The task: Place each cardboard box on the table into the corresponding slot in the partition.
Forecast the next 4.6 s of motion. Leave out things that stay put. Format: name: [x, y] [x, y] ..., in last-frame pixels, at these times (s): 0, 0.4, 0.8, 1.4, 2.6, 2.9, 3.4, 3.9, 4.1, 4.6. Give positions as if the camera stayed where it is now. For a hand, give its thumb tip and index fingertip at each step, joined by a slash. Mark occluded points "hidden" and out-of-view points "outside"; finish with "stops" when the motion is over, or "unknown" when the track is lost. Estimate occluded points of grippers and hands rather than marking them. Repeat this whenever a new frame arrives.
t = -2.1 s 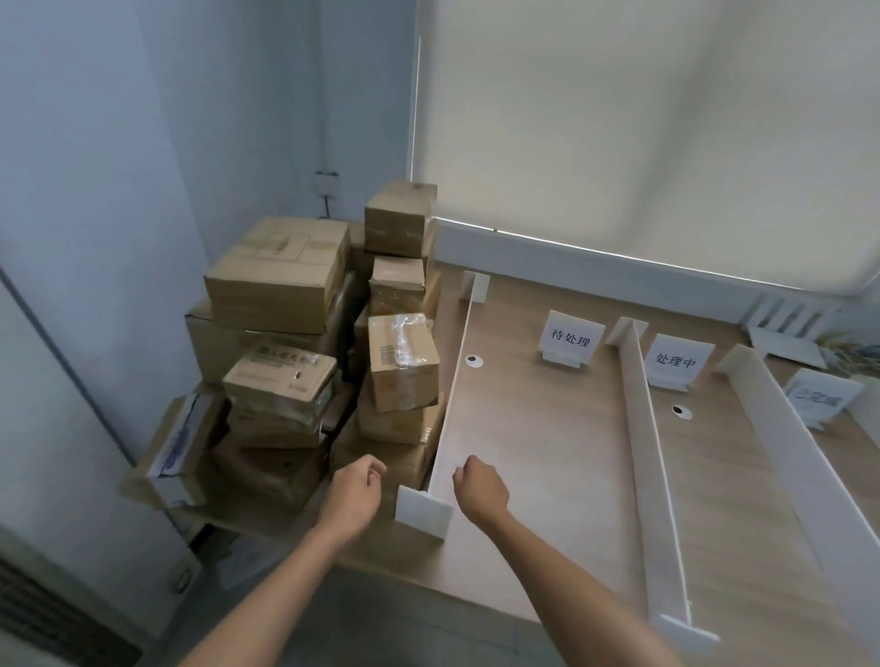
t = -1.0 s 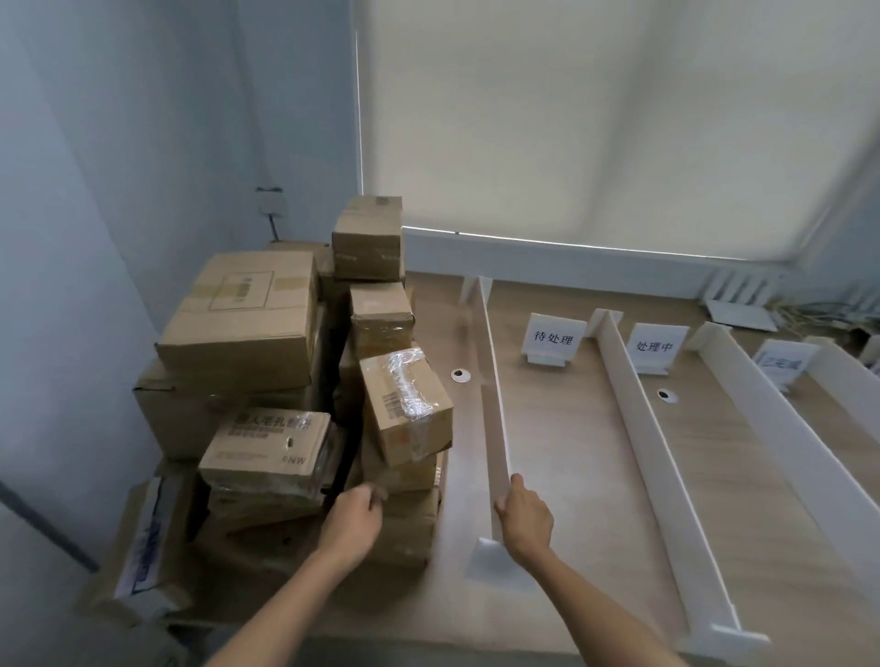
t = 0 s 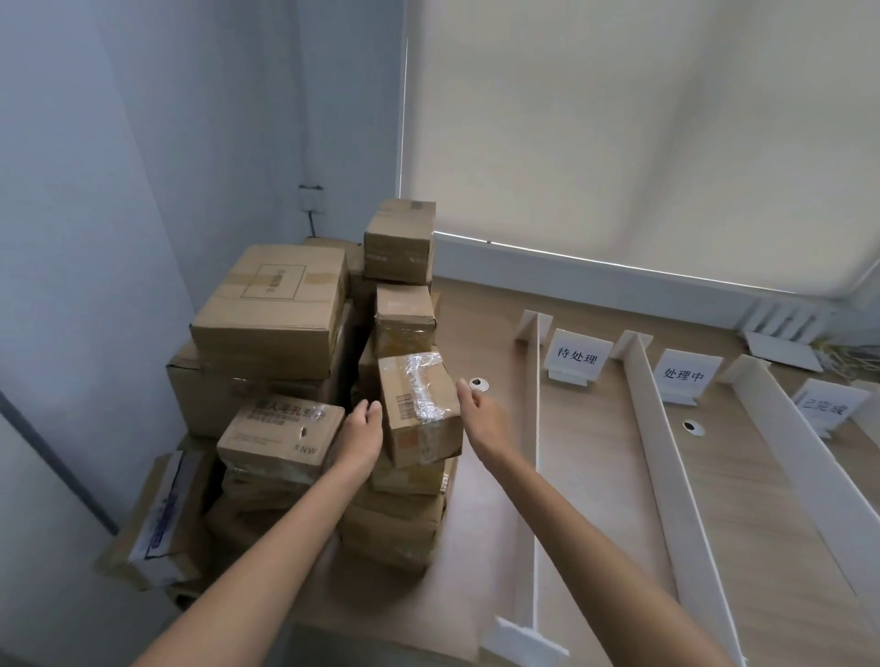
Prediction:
clear-taped cardboard box with blue note: [419, 407] [434, 384] [434, 337] [487, 330] [531, 338] [557, 362] [588, 389] [651, 467] [712, 498] outside
left hand: [375, 400]/[374, 398] [386, 399]/[393, 384] [421, 368]/[436, 348] [420, 327]/[441, 320] [515, 342]/[454, 315] [512, 353]/[502, 330] [539, 397]/[524, 373] [629, 460]/[606, 465] [697, 493]/[680, 501] outside
right hand: [458, 381]/[450, 403] [455, 388]/[456, 374] [498, 361]/[496, 333] [510, 353]/[513, 328] [578, 368]/[560, 353] [624, 388]/[588, 372] [665, 412]/[639, 400] [729, 479]/[711, 474] [803, 510]/[775, 506] outside

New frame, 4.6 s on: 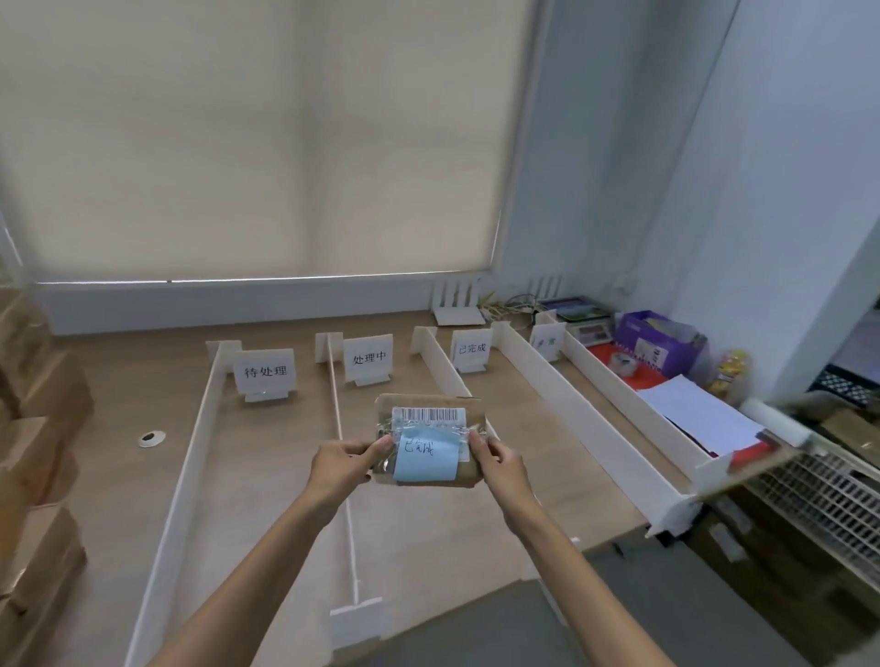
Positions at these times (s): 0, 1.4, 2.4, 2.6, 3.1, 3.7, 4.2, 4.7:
clear-taped cardboard box with blue note: [429, 440] [506, 374] [479, 369] stops
yellow-taped cardboard box with green note: [11, 481] [11, 481] [11, 481] [11, 481] [11, 481] [11, 481] [11, 481] outside
left hand: [393, 438]/[393, 444] [507, 378]/[504, 358] [474, 358]/[469, 347] [464, 357]/[457, 349] [345, 486]/[338, 492] outside outside outside
right hand: [469, 434]/[459, 441] [532, 364]/[530, 358] [504, 357]/[502, 354] [501, 362]/[496, 362] [421, 450]/[411, 460] [183, 554]/[170, 569] [18, 523]/[4, 537] outside

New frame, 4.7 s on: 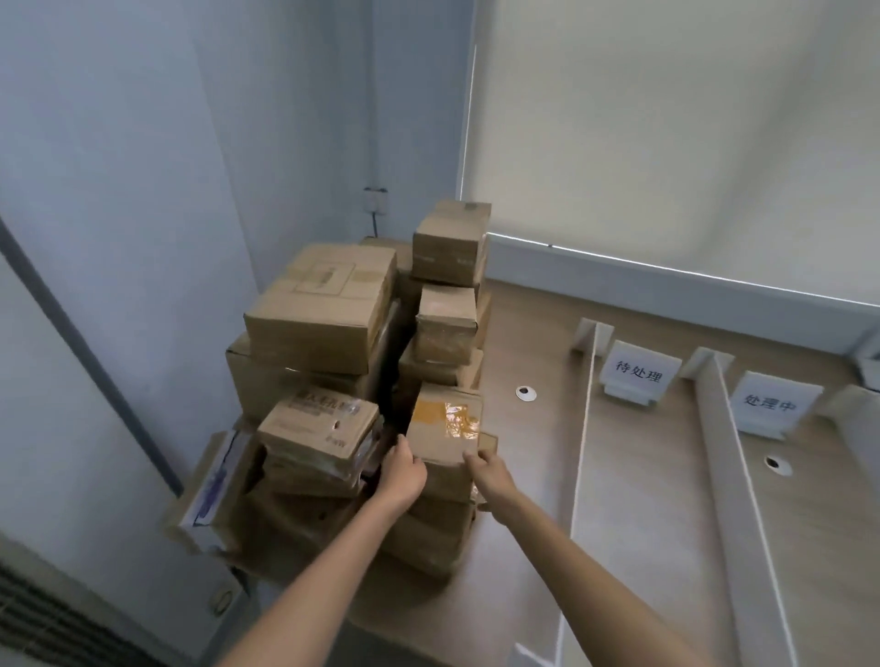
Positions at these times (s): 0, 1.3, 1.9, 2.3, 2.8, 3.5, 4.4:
yellow-taped cardboard box with green note: [444, 437] [551, 389] [546, 411] [575, 460] [694, 493] outside [809, 496]
left hand: [417, 454]/[401, 429] [504, 401]/[495, 370] [537, 444]/[486, 381] [531, 448]/[515, 409] [663, 520]/[605, 476] outside [818, 516]/[818, 488]
right hand: [465, 450]/[473, 453] [593, 428]/[566, 422] [569, 450]/[584, 438] [648, 462]/[663, 442] [711, 534]/[740, 514] outside [850, 547]/[847, 498]

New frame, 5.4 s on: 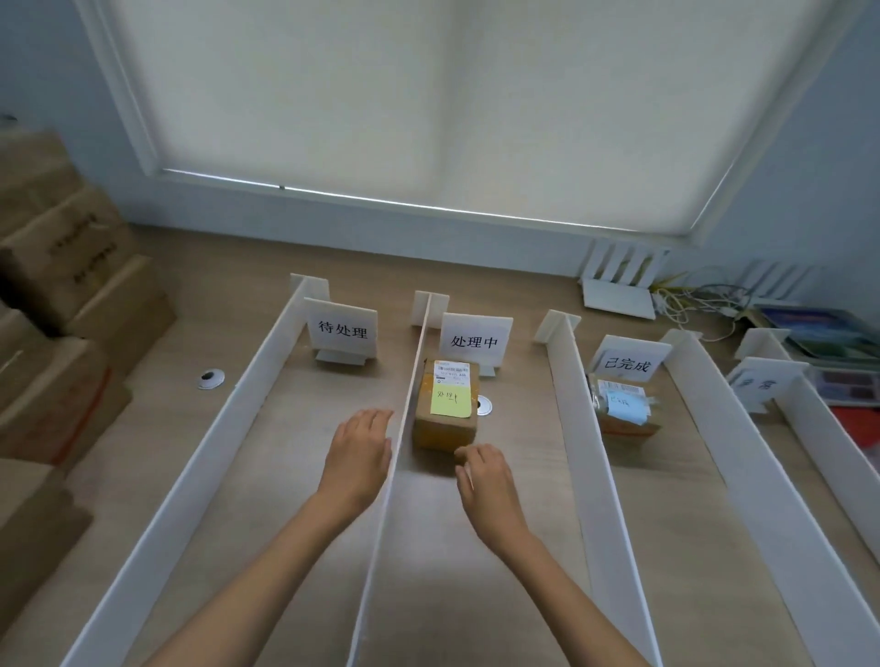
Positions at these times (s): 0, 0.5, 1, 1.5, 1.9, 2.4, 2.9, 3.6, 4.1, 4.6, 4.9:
left hand: [389, 431]/[392, 401] outside unknown
right hand: [458, 460]/[455, 442] outside outside outside outside outside outside outside unknown

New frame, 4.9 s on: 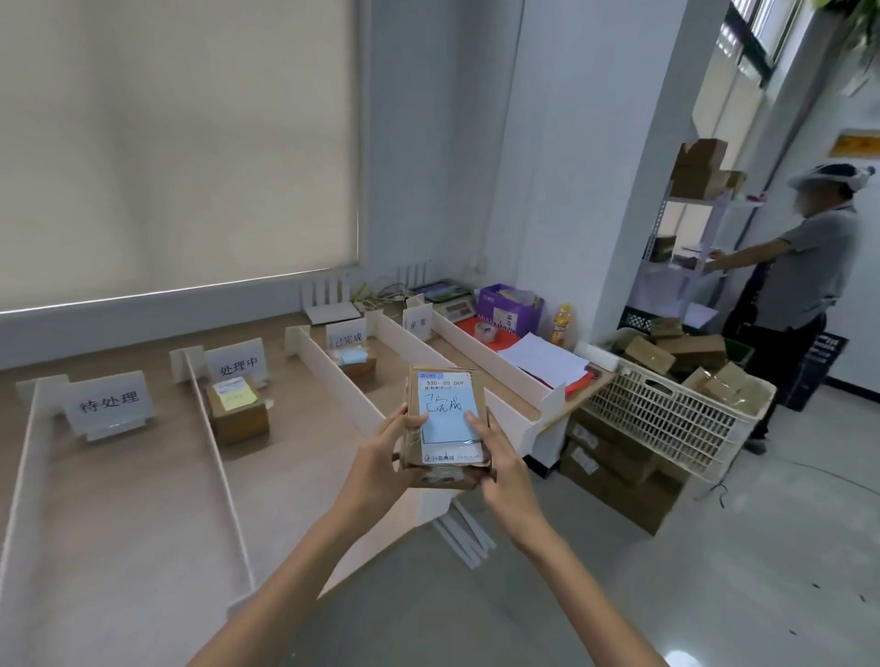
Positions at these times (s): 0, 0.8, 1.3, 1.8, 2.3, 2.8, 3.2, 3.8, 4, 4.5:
flat printed cardboard box with blue note: [447, 425] [447, 356] [430, 357] [418, 384] [393, 353] stops
left hand: [429, 469]/[430, 418] [446, 372]/[438, 353] [432, 367]/[428, 355] [420, 413]/[414, 396] [392, 361]/[386, 345] [349, 351]/[343, 350] [245, 418]/[238, 425] outside outside unknown
right hand: [478, 473]/[462, 412] [472, 368]/[465, 354] [451, 364]/[446, 356] [438, 385]/[430, 382] [410, 356]/[403, 348] [387, 347]/[378, 346] [312, 390]/[308, 399] [41, 606]/[32, 627] outside outside

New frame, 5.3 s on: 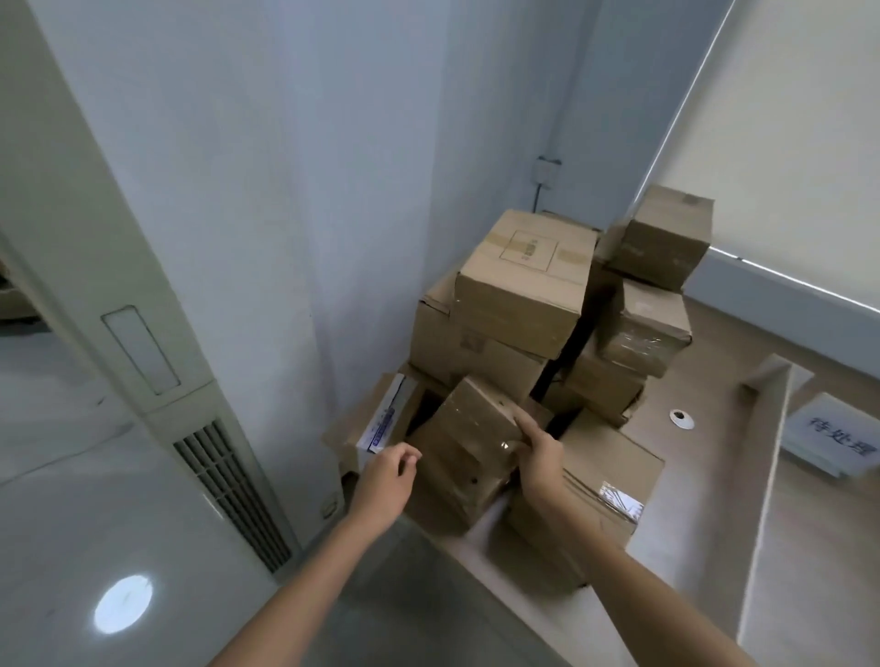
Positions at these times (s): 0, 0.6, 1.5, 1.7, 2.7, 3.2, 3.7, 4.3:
cardboard box with shipping label and blue note: [474, 433] [606, 526] outside hidden hidden outside outside outside
left hand: [412, 453]/[420, 452] [548, 566]/[530, 515] outside unknown
right hand: [521, 443]/[512, 412] [650, 633]/[627, 596] outside unknown

